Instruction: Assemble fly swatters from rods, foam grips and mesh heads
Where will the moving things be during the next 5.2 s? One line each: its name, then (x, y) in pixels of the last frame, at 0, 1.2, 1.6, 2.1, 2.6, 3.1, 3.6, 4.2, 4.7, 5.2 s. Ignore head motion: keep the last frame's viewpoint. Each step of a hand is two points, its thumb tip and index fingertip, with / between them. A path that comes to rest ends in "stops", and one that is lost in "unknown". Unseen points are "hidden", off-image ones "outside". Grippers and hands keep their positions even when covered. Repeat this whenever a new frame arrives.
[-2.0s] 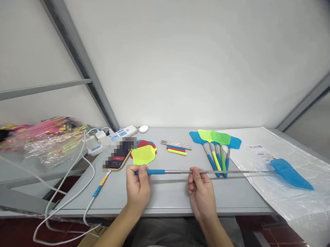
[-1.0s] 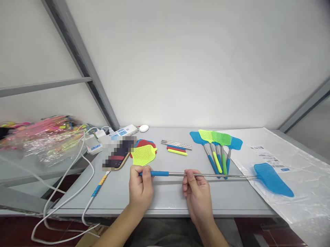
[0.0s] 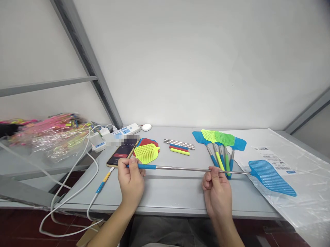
blue telescopic fly swatter: (211, 170) (194, 166) (186, 166) (183, 166) (201, 163) (213, 142) (221, 141) (220, 144) stops
left hand: (138, 160)/(136, 167) (136, 158)/(136, 163) (147, 164)/(145, 169) (146, 164)/(143, 166) (176, 175)/(176, 170) (217, 151)/(216, 160) (227, 145)/(224, 152) (223, 150)/(219, 154) (224, 147)/(225, 142) (224, 149)/(226, 147)
right hand: (213, 167)/(209, 170) (235, 167)/(235, 173) (209, 168)/(209, 165) (205, 165)/(201, 177) (222, 158)/(218, 170) (221, 171)/(216, 166) (223, 161)/(222, 157) (223, 159)/(223, 159) (223, 161)/(224, 160) (225, 161)/(223, 162)

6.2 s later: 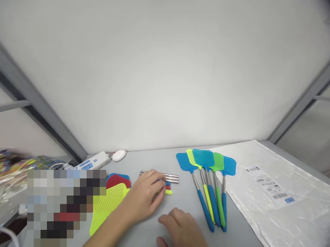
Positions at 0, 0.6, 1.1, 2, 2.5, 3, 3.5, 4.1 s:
yellow-green foam grip: (167, 192) (157, 190) (158, 196) outside (160, 240) (162, 237) (165, 234) (176, 231)
yellow-green mesh swatter head: (108, 204) (108, 204) (108, 204) (113, 197) (116, 199) (110, 204) (99, 201) (157, 243)
left hand: (163, 190)/(167, 191) (151, 198)/(153, 193) (154, 198)/(157, 202) (127, 203)/(129, 204) (126, 200)/(120, 185) (119, 201)/(119, 183) (94, 214)/(98, 202) (134, 230)/(143, 218)

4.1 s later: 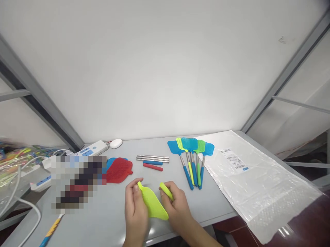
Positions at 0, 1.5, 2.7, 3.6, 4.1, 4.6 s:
yellow-green foam grip: (167, 191) (173, 199) (161, 153) (167, 151) (167, 168) (179, 162)
yellow-green mesh swatter head: (152, 202) (149, 196) (139, 191) (140, 193) (143, 188) (143, 188)
metal telescopic rod: (153, 156) (153, 156) (153, 159) (161, 149) (164, 168) (145, 164)
left hand: (137, 187)/(143, 183) (144, 185)/(139, 178) (138, 199)/(141, 187) (146, 198)/(148, 193) (161, 136)/(170, 147) (140, 157)/(147, 165)
right hand: (162, 192)/(159, 194) (166, 197)/(164, 200) (159, 155)/(163, 159) (165, 156)/(169, 159) (160, 169)/(161, 175) (177, 153)/(170, 163)

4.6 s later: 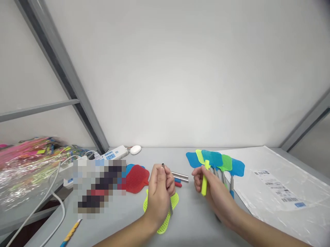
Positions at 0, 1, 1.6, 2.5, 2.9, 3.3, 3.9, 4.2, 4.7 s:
yellow-green foam grip: (205, 178) (196, 207) (190, 203) (184, 208) (184, 208) (186, 207) (186, 209) (186, 206) (187, 199)
metal telescopic rod: (165, 175) (175, 190) (179, 194) (159, 179) (165, 180) (173, 183) (172, 188) (172, 186) (175, 181)
left hand: (161, 166)/(168, 176) (179, 189)/(183, 196) (184, 187)/(184, 197) (152, 168)/(159, 173) (162, 169)/(168, 177) (164, 171)/(176, 176) (160, 164)/(166, 176) (161, 162)/(167, 171) (165, 160)/(170, 166)
right hand: (202, 167)/(193, 177) (185, 212)/(189, 215) (182, 208)/(183, 212) (178, 214)/(187, 219) (180, 211)/(191, 220) (181, 209)/(190, 220) (179, 210)/(187, 225) (180, 208)/(189, 220) (183, 201)/(189, 213)

